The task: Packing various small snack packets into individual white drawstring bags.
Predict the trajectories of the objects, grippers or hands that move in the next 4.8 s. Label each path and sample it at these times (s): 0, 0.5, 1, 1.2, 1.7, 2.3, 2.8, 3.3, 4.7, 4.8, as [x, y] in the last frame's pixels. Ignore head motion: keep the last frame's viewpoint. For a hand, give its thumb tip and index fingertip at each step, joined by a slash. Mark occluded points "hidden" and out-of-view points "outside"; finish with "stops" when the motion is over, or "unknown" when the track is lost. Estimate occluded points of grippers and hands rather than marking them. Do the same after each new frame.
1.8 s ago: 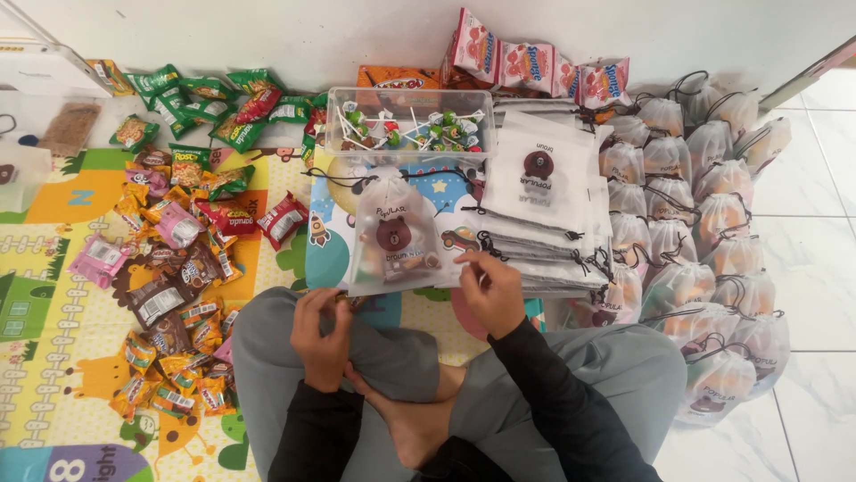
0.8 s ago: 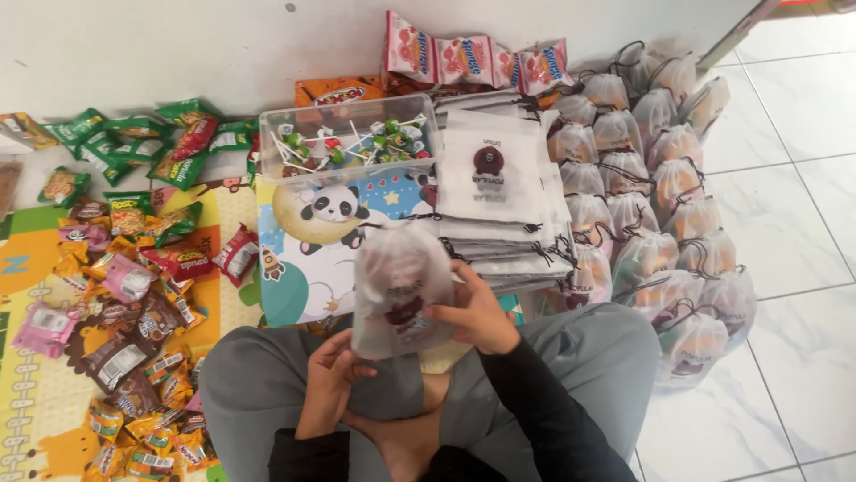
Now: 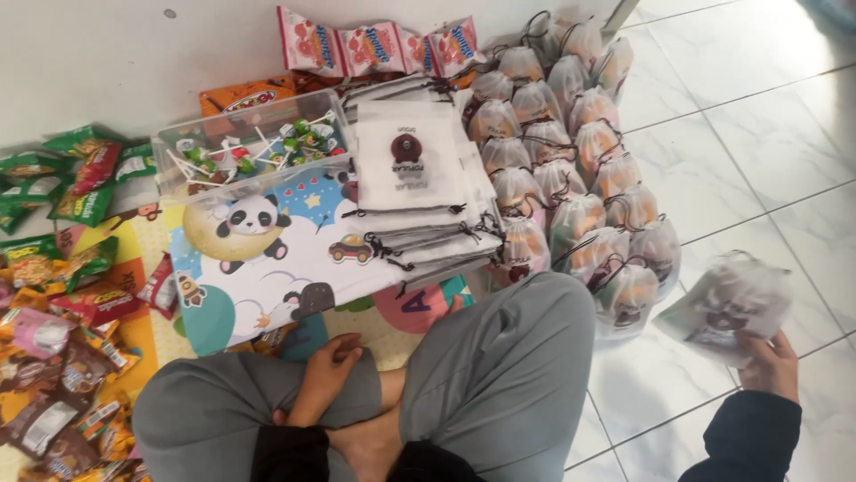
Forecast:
filled white drawstring bag: [729, 309] [669, 305] stops
white drawstring bag with bear print: [405, 155] [405, 155] [405, 155] [405, 155] [405, 155] [402, 161] [318, 258] [292, 279] [286, 266] [285, 266]
left hand: [359, 349]/[360, 335] [366, 356]/[368, 342] [366, 346]/[370, 333] [364, 348]/[370, 334] [365, 344]/[373, 333] [362, 344]/[376, 337] [313, 348]/[292, 332] [292, 348]/[297, 337] [243, 337]/[258, 337] [243, 337]/[255, 338]
right hand: [738, 334]/[747, 321] [686, 308]/[710, 294] [683, 325]/[676, 329] [630, 269]/[632, 262] [403, 208]/[404, 200] [400, 210]/[402, 207] [323, 322]/[318, 322] [303, 346]/[302, 342] [317, 313]/[331, 307] [316, 317]/[328, 308]

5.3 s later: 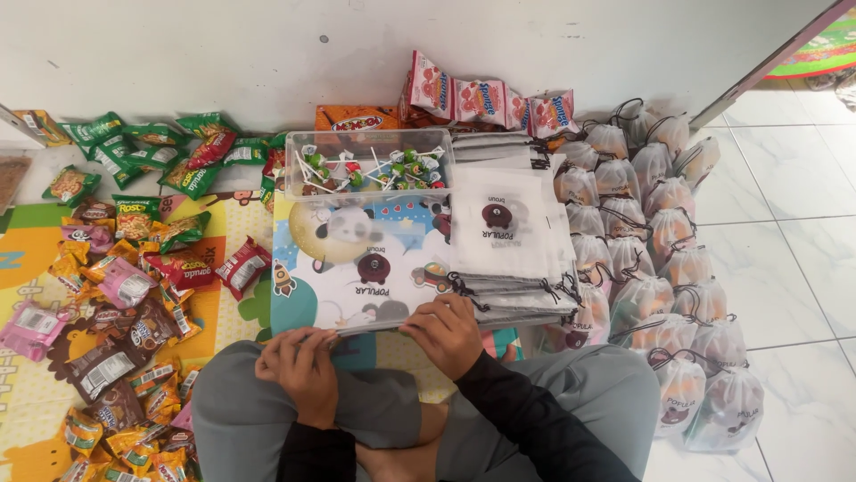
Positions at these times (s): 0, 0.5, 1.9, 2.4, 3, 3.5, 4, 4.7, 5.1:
white drawstring bag with bear print: [373, 272] [369, 267] [350, 262] [350, 262] [350, 262] [350, 262] [353, 264] [361, 264] [362, 264]
red Rosta snack packet: [183, 268] [183, 268] [183, 268] [183, 268] [164, 261] [251, 276] [464, 305] [406, 375] [397, 379]
left hand: [323, 336]/[331, 335] [332, 334]/[331, 338] [213, 292]/[207, 296] [259, 265]/[246, 252] [161, 261]/[156, 269] [225, 296]/[237, 283] [363, 314]/[360, 300] [373, 327]/[366, 326] [368, 323]/[365, 324]
right hand: [402, 325]/[409, 322] [408, 320]/[413, 318] [370, 383]/[369, 380] [358, 393]/[355, 390] [371, 377]/[366, 374] [374, 359]/[372, 351] [462, 328]/[467, 318] [415, 394]/[417, 370] [408, 380]/[416, 356]

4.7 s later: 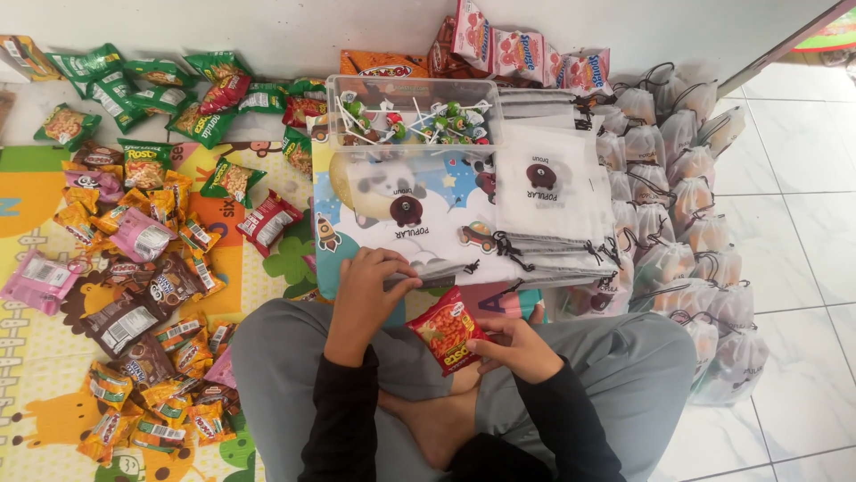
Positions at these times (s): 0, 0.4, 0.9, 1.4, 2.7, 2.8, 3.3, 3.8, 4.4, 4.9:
white drawstring bag with bear print: [407, 218] [406, 219] [408, 223] [467, 249] [488, 277] [487, 277] [486, 282] [497, 273] [444, 257] [438, 253]
red Rosta snack packet: [449, 331] [441, 334] [456, 304] [452, 253] [485, 240] [486, 242] [500, 238] [519, 231] [441, 223] [441, 222]
left hand: [422, 282]/[415, 281] [417, 278]/[412, 279] [427, 272]/[422, 273] [517, 319]/[505, 312] [477, 281]/[461, 259] [472, 281]/[460, 263] [457, 276]/[458, 273] [467, 280]/[466, 268] [361, 273]/[355, 246] [187, 288]/[153, 285]
right hand: [464, 348]/[460, 326] [458, 335]/[460, 313] [478, 297]/[481, 286] [496, 296]/[503, 293] [538, 304]/[535, 294] [539, 304]/[536, 294] [543, 306]/[536, 293] [542, 305]/[531, 291] [513, 298]/[492, 279] [490, 343]/[495, 333]

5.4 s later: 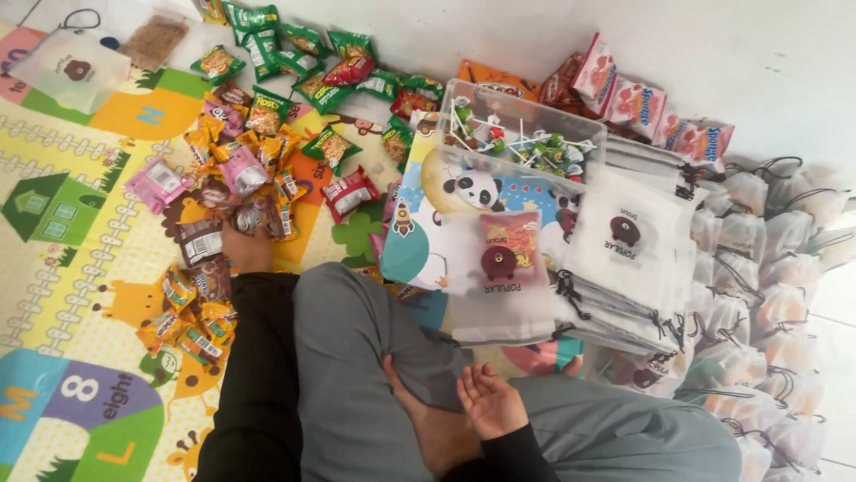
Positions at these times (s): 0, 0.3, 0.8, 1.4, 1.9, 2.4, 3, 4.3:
brown snack packet: [255, 217] [262, 228] [450, 367] [536, 398] [513, 371] [507, 324] [518, 323] [472, 264]
left hand: [259, 220]/[227, 214] [280, 230]/[262, 225] [467, 379]/[461, 354] [489, 357]/[497, 331] [489, 345]/[496, 337] [510, 362]/[510, 357] [504, 359]/[521, 343] [515, 360]/[524, 340]
right hand: [482, 377]/[486, 367] [482, 378]/[490, 371] [465, 396]/[465, 373] [569, 401]/[569, 378] [542, 367]/[544, 357] [530, 349]/[536, 338] [546, 354]/[552, 361] [531, 328]/[507, 305]

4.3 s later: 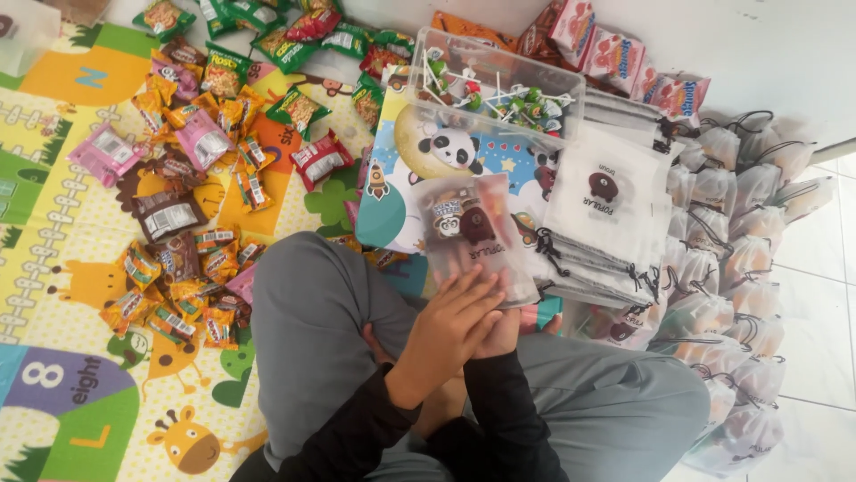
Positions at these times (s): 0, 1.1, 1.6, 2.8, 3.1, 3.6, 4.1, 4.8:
white drawstring bag with bear print: [477, 238] [488, 230] [487, 234] [472, 235] [472, 235] [472, 235] [470, 251] [488, 255]
red Rosta snack packet: [492, 208] [503, 199] [503, 200] [498, 200] [498, 200] [498, 200] [505, 230] [509, 224]
brown snack packet: [452, 218] [458, 199] [450, 198] [454, 204] [454, 204] [454, 204] [458, 220] [460, 223]
red lollipop: hidden hidden hidden hidden hidden [530, 68] [527, 373] [493, 273]
left hand: [498, 310]/[506, 289] [479, 311]/[517, 272] [499, 239]/[488, 191] [319, 190]/[320, 177] [331, 190]/[333, 176] [323, 188]/[326, 176] [432, 320]/[450, 301] [491, 321]/[501, 317]
right hand: [513, 280]/[489, 258] [519, 257]/[491, 226] [525, 279]/[499, 248] [496, 107]/[509, 102] [475, 86]/[480, 81] [510, 75]/[539, 29] [543, 376]/[538, 372] [493, 292]/[484, 282]

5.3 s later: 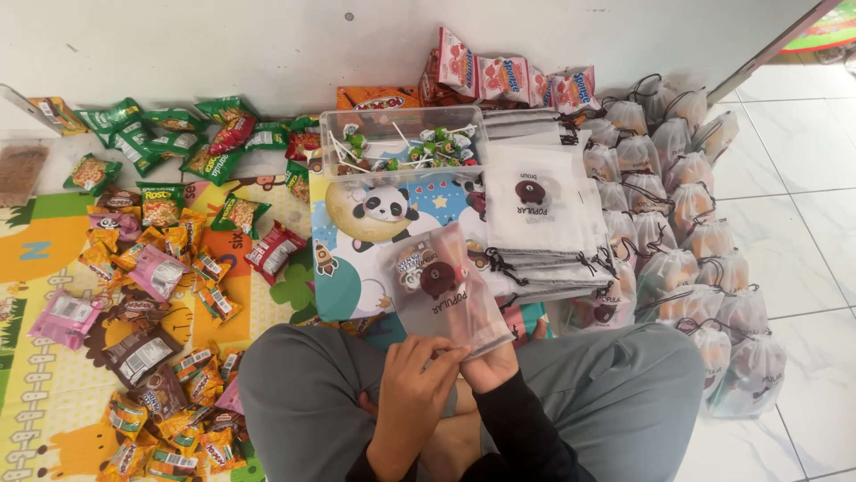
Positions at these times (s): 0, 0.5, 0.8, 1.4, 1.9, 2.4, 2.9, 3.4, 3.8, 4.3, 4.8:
white drawstring bag with bear print: [443, 289] [443, 290] [452, 297] [425, 253] [430, 253] [430, 253] [425, 255] [422, 255] [423, 260] [455, 283] [480, 331]
red Rosta snack packet: [451, 253] [443, 252] [449, 252] [421, 215] [427, 214] [427, 214] [425, 216] [425, 216] [421, 218] hidden hidden
brown snack packet: [416, 265] [413, 269] [423, 271] [396, 234] [397, 234] [397, 234] [392, 236] [392, 234] [391, 235] hidden hidden
small orange snack packet: [215, 300] [215, 300] [215, 300] [215, 300] [199, 299] [432, 351] [469, 325] [433, 285] [425, 278] hidden hidden
left hand: [454, 357]/[463, 352] [462, 364]/[459, 340] [377, 325]/[385, 311] [226, 327]/[203, 321] [203, 299]/[191, 296] [406, 355]/[415, 337] [443, 326]/[444, 306] [439, 332]/[443, 316] [396, 326]/[423, 301] [442, 339]/[456, 322] [469, 363]/[448, 329]
right hand: [460, 315]/[451, 301] [475, 323]/[465, 303] [480, 359]/[472, 340] [471, 335]/[460, 312] [476, 366]/[464, 357] [445, 365]/[432, 356] [474, 324]/[480, 324] [430, 291]/[437, 282] [435, 289]/[438, 275] [509, 348]/[521, 326] [502, 334]/[492, 322]

